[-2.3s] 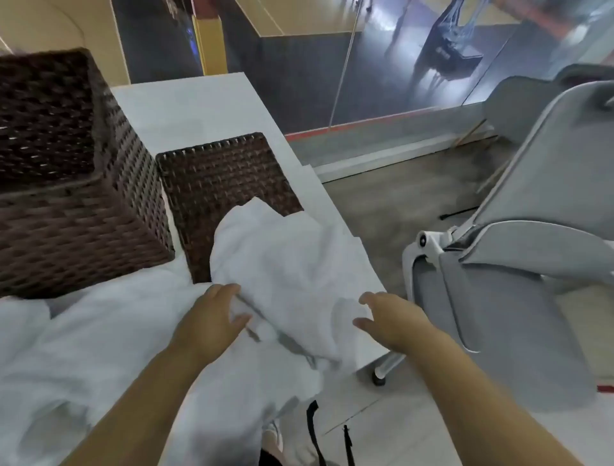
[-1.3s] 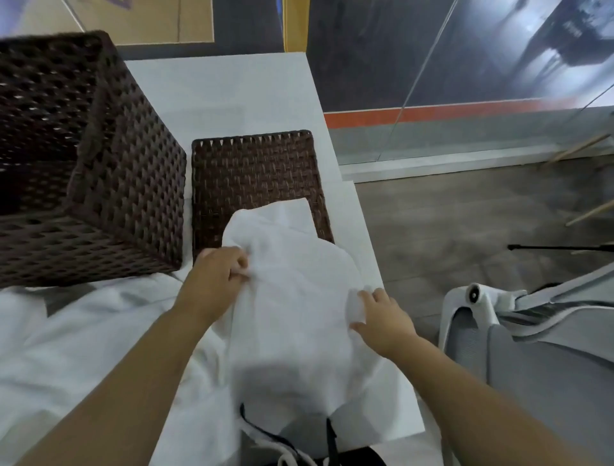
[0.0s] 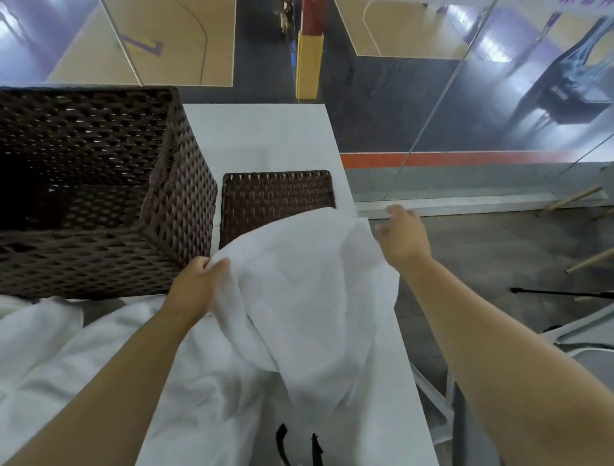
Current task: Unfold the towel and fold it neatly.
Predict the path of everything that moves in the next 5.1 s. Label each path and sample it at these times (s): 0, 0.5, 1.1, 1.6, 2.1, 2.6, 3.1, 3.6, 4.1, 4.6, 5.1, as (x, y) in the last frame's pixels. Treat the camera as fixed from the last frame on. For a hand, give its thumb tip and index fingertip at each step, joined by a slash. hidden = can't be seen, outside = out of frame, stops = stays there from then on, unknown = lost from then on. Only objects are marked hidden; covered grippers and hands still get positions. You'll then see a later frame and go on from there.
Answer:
white towel: (305, 298) (308, 311) (312, 313) (306, 315) (323, 335) (352, 410) outside outside (305, 458) (284, 392) (284, 392)
left hand: (227, 259)/(216, 259) (240, 312)/(235, 309) (237, 303)/(241, 312) (227, 310)/(229, 302) (164, 263)/(176, 252) (71, 408)/(57, 352) outside outside (155, 413)/(154, 411) (174, 306)/(166, 290) (243, 423)/(245, 426)
right hand: (384, 224)/(384, 215) (345, 348)/(353, 364) (360, 369)/(372, 352) (372, 375)/(381, 384) (480, 314)/(497, 292) outside outside outside (461, 398)/(480, 405) (410, 314)/(419, 310) (371, 407)/(370, 394)

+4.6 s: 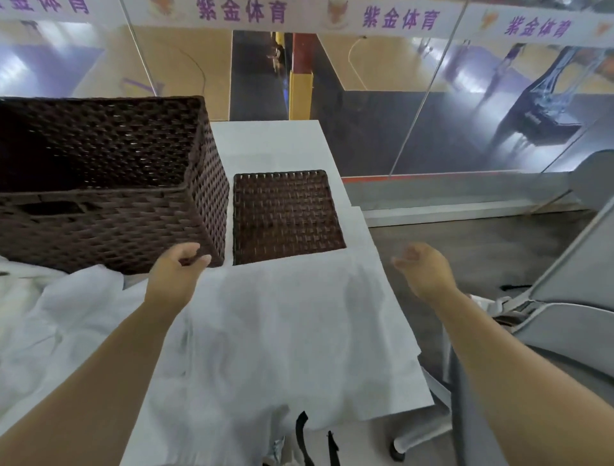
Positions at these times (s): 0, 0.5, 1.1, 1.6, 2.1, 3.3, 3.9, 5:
white towel: (297, 336) (297, 336) (304, 330) (304, 317) (300, 322) (312, 238) (343, 244) (329, 350)
left hand: (208, 256)/(199, 247) (264, 358)/(266, 359) (271, 398)/(268, 389) (236, 421)/(257, 402) (250, 408)/(249, 407) (212, 205)/(198, 209) (196, 163)/(216, 173) (229, 329)/(236, 336)
right hand: (397, 260)/(405, 259) (371, 348)/(370, 340) (371, 368)/(371, 352) (396, 360)/(381, 364) (379, 406)/(385, 391) (435, 192)/(422, 191) (466, 156)/(454, 161) (410, 312)/(402, 315)

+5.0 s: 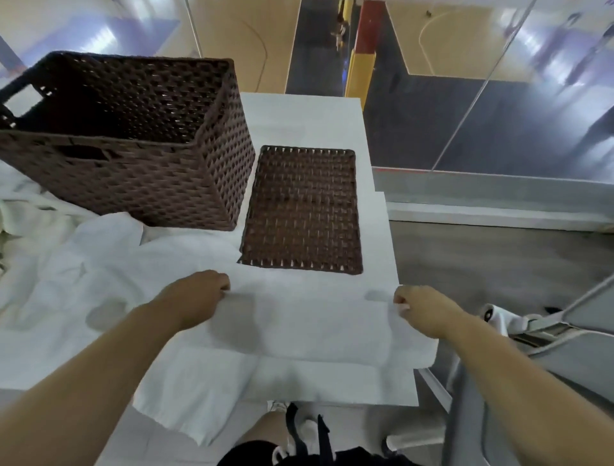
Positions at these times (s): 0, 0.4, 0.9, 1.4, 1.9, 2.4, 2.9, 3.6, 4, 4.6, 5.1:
white towel: (312, 327) (318, 307) (318, 308) (317, 303) (313, 279) (323, 264) (301, 253) (333, 263) (334, 275) (342, 284) (347, 304)
left hand: (219, 287)/(225, 295) (243, 264)/(251, 263) (289, 273)/(289, 262) (298, 277)/(295, 268) (296, 264)/(287, 266) (303, 259)/(305, 259) (281, 243)/(269, 248) (317, 267)/(318, 268) (312, 287)/(304, 285) (295, 342)/(316, 339) (297, 403)/(320, 379)
right hand: (407, 306)/(398, 307) (403, 285)/(390, 277) (396, 311)/(410, 290) (400, 296)/(412, 292) (395, 240)/(404, 230) (403, 215)/(406, 211) (340, 255)/(353, 247) (368, 266)/(368, 271) (349, 297)/(359, 298) (363, 358)/(356, 344) (386, 419)/(374, 368)

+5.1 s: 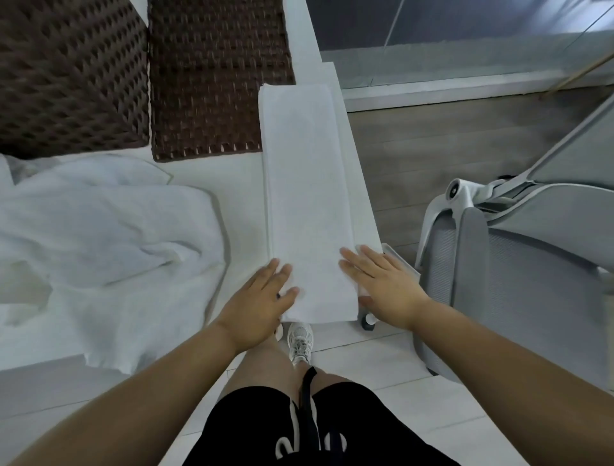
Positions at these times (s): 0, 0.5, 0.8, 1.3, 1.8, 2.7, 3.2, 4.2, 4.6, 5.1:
white towel: (307, 207) (307, 201) (302, 178) (300, 153) (293, 149) (313, 190) stops
white towel: (129, 255) (129, 255) (129, 255) (129, 255) (129, 255) (129, 255) (129, 255) (192, 257) (217, 258) (209, 260)
left hand: (272, 316)/(291, 289) (287, 226)/(284, 237) (283, 204)/(279, 192) (275, 144)/(269, 147) (268, 160)/(266, 161) (223, 257)/(221, 255) (70, 279)/(64, 257) (20, 207)/(31, 200) (81, 196)/(96, 175) (109, 258)/(100, 252)
right hand: (362, 308)/(345, 266) (344, 257)/(344, 250) (337, 182)/(342, 191) (331, 131)/(342, 145) (306, 170)/(313, 151) (277, 216)/(279, 202) (189, 237)/(197, 221) (186, 194)/(199, 182) (233, 250)/(247, 244) (186, 224)/(215, 211)

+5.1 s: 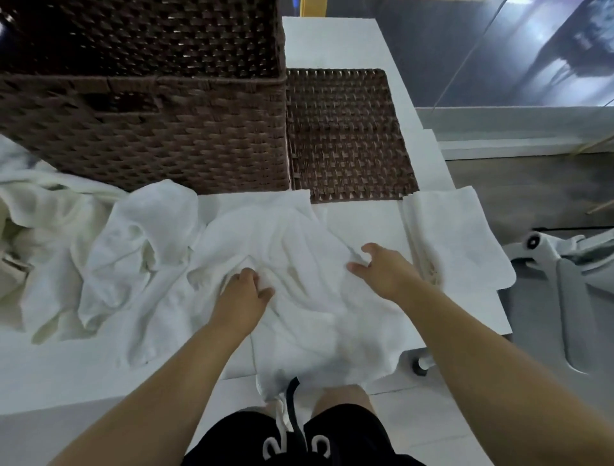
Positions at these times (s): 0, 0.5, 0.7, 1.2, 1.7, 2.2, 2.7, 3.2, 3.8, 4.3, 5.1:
white towel: (307, 293) (308, 292) (311, 294) (323, 299) (329, 288) (313, 297) (304, 310) (287, 328) (300, 364) (332, 403) outside
left hand: (271, 287)/(256, 281) (264, 296)/(254, 302) (264, 296)/(242, 307) (257, 323)/(213, 312) (291, 285)/(262, 270) (253, 326)/(226, 322) (228, 337)/(210, 337) (202, 301)/(194, 307) (114, 306)/(106, 335) outside outside
right hand: (349, 261)/(362, 250) (362, 277)/(370, 270) (365, 279)/(369, 271) (391, 282)/(402, 279) (385, 306)/(388, 284) (376, 316)/(392, 312) (379, 322)/(404, 326) (391, 295)/(390, 285) (453, 254)/(467, 254) (574, 234)/(561, 218) outside

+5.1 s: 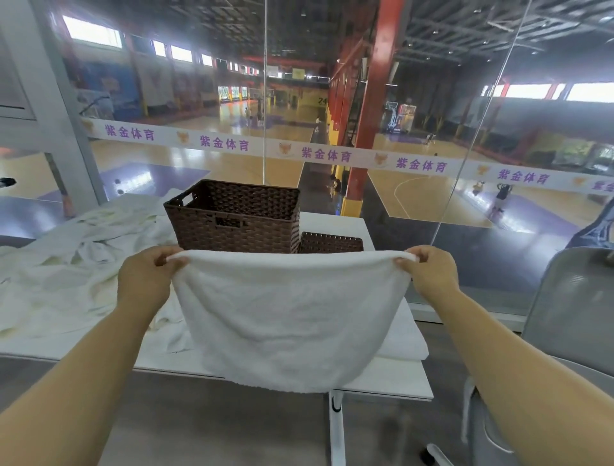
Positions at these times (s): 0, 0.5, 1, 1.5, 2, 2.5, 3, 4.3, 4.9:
white towel: (290, 315) (285, 340) (273, 316) (275, 300) (278, 307) (278, 307) (280, 300) (288, 309) (285, 312)
left hand: (183, 254)/(182, 250) (175, 268)/(174, 267) (201, 277)/(201, 277) (232, 250)/(226, 241) (250, 319)/(251, 319) (235, 397)/(255, 358) (254, 327)/(254, 335) (238, 395)/(242, 370) (242, 351)/(237, 362)
right hand: (398, 256)/(401, 255) (386, 278)/(390, 282) (356, 286)/(360, 285) (341, 268)/(350, 259) (325, 327)/(329, 323) (322, 360)/(326, 343) (321, 374)/(312, 363) (338, 397)/(341, 375) (329, 395)/(330, 377)

